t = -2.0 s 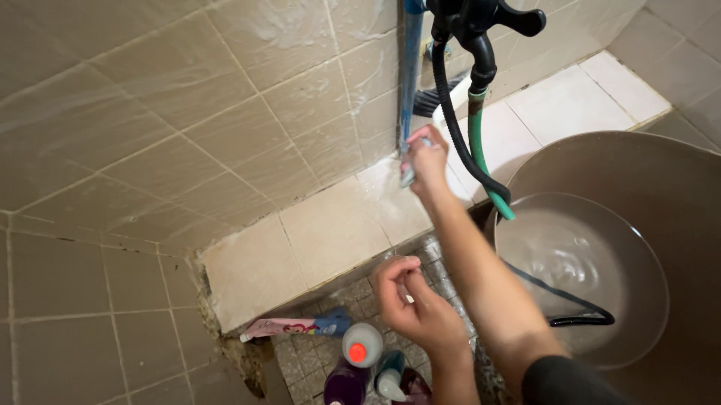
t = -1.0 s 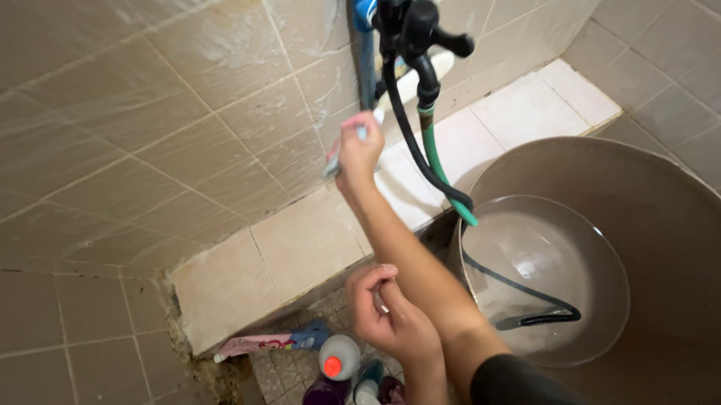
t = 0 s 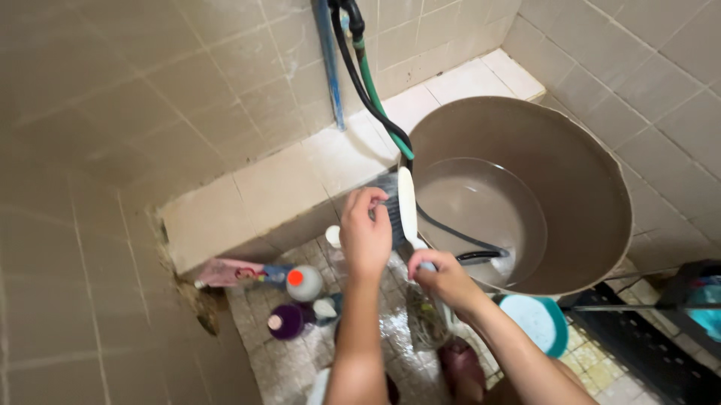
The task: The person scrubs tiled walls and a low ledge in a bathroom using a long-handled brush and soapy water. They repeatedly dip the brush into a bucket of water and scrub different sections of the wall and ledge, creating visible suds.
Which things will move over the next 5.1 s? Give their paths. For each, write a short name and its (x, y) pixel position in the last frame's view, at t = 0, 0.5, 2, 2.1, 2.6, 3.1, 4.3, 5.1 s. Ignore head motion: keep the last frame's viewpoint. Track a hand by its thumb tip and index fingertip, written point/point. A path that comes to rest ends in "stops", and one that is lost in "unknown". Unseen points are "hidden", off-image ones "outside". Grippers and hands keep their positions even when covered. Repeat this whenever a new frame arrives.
white long-handled scrub brush: (408, 225) (436, 193) (438, 199) (442, 195) (516, 184) (599, 199) (685, 262) (639, 260)
large brown plastic bucket: (518, 197) (518, 197) (518, 197) (518, 197) (518, 197) (529, 200) (523, 225) (500, 225)
left hand: (378, 205)/(382, 197) (385, 231)/(388, 218) (390, 233)/(394, 218) (391, 232)/(395, 220) (465, 283)/(462, 260) (495, 320)/(473, 302) (460, 350)/(458, 349) (523, 356)/(508, 351)
right hand: (413, 277)/(410, 280) (426, 255)/(425, 256) (429, 252)/(427, 254) (431, 250)/(430, 253) (483, 233)/(482, 236) (551, 246)/(550, 248) (615, 264)/(635, 263) (604, 282)/(601, 268)

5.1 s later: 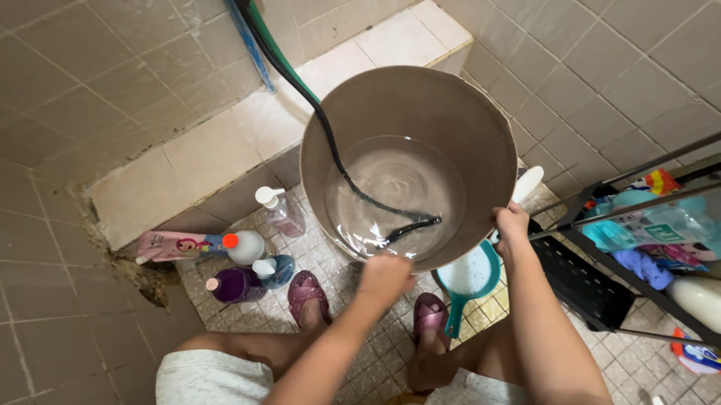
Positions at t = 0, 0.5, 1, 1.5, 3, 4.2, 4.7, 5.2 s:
white long-handled scrub brush: (523, 189) (501, 184) (486, 186) (471, 197) (446, 279) (569, 252) outside hidden
large brown plastic bucket: (408, 169) (398, 172) (395, 180) (377, 180) (398, 168) hidden hidden hidden
left hand: (412, 280)/(400, 278) (428, 281)/(422, 286) (400, 298)/(400, 299) (346, 295)/(336, 293) (369, 266)/(352, 246) outside outside unknown
right hand: (495, 212)/(494, 200) (479, 225)/(474, 207) (460, 230)/(455, 206) (429, 228)/(438, 199) (444, 294)/(443, 289) (625, 300)/(619, 272) outside unknown

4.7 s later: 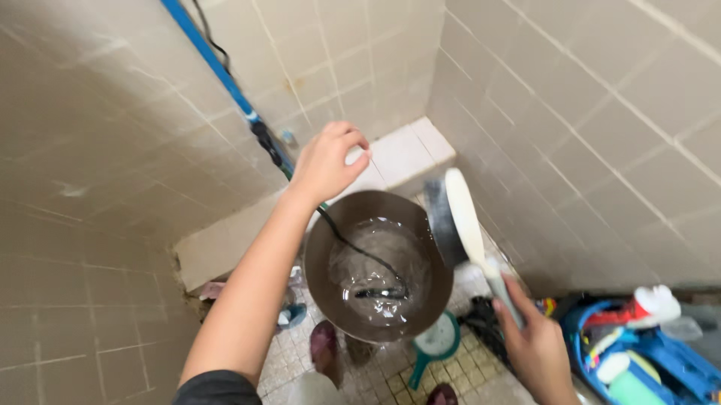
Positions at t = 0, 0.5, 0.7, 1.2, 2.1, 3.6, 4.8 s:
white long-handled scrub brush: (467, 236) outside outside outside (257, 14) (312, 61) (291, 10)
left hand: (365, 157)/(362, 151) outside outside outside outside outside outside
right hand: (499, 308)/(510, 281) (337, 82)/(330, 34) (298, 60)/(281, 6) (290, 55)/(265, 8) (314, 59)/(298, 52) (342, 69)/(346, 78) (336, 40)/(326, 46)

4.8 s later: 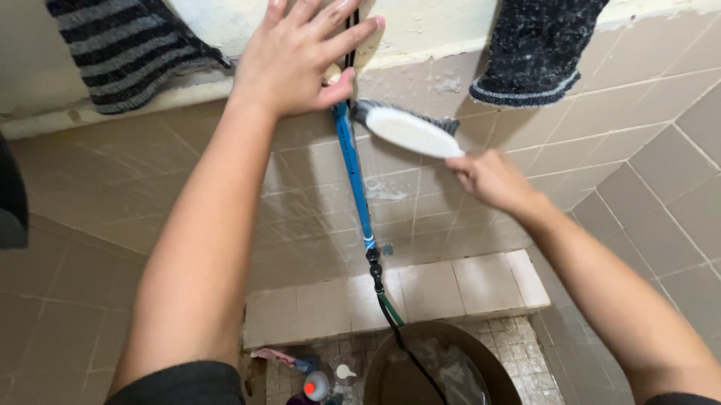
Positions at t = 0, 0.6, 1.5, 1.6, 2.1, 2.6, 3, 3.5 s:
white long-handled scrub brush: (424, 136) (420, 167) (441, 173) (508, 142) (553, 116) (597, 96) (600, 115) (631, 162)
left hand: (344, 74)/(370, 21) (348, 81)/(374, 29) (345, 81)/(372, 24) (346, 81)/(370, 23) (356, 87)/(375, 31) (362, 77)/(371, 19) (344, 78)/(362, 26) (339, 68)/(360, 23)
right hand: (460, 175)/(447, 175) (450, 201)/(442, 197) (434, 208)/(432, 208) (490, 181)/(485, 187) (519, 155)/(516, 162) (542, 137)/(540, 141) (551, 157)/(551, 157) (638, 176)/(618, 168)

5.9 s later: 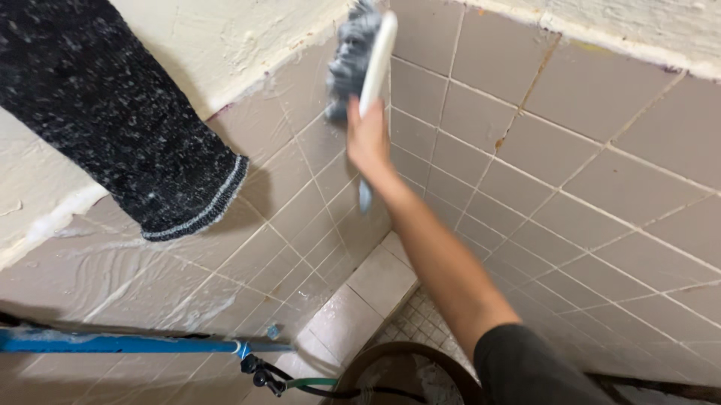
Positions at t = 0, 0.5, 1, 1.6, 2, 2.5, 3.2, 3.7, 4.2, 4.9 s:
white long-handled scrub brush: (368, 88) (393, 112) (369, 96) (346, 114) (357, 170) (332, 220) (289, 214) (298, 231) (272, 247) (279, 297)
right hand: (358, 115)/(367, 121) (375, 132)/(373, 145) (358, 113)/(358, 127) (333, 136)/(337, 143) (338, 180)/(338, 189) (317, 221)/(319, 227) (270, 236)/(282, 230) (276, 254)/(289, 251) (250, 277)/(264, 271) (273, 315)/(292, 295)

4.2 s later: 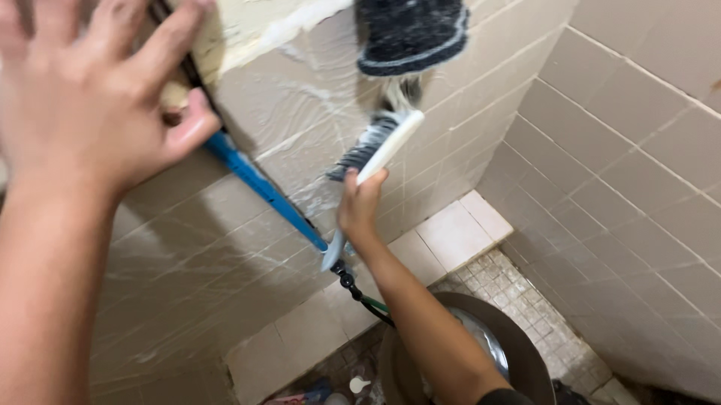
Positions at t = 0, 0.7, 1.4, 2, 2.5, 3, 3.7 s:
white long-handled scrub brush: (376, 158) (369, 209) (328, 173) (322, 198) (353, 201) (397, 215) (378, 203)
left hand: (156, 101)/(164, 33) (151, 102)/(154, 47) (157, 99)/(150, 81) (165, 106)/(164, 73) (166, 108)/(161, 87) (169, 108)/(160, 84) (177, 101)/(169, 86)
right hand: (349, 181)/(360, 181) (360, 225)/(382, 212) (337, 207)/(351, 186) (340, 222)/(354, 198) (379, 200)/(383, 194) (394, 235)/(402, 231) (372, 194)/(361, 207)

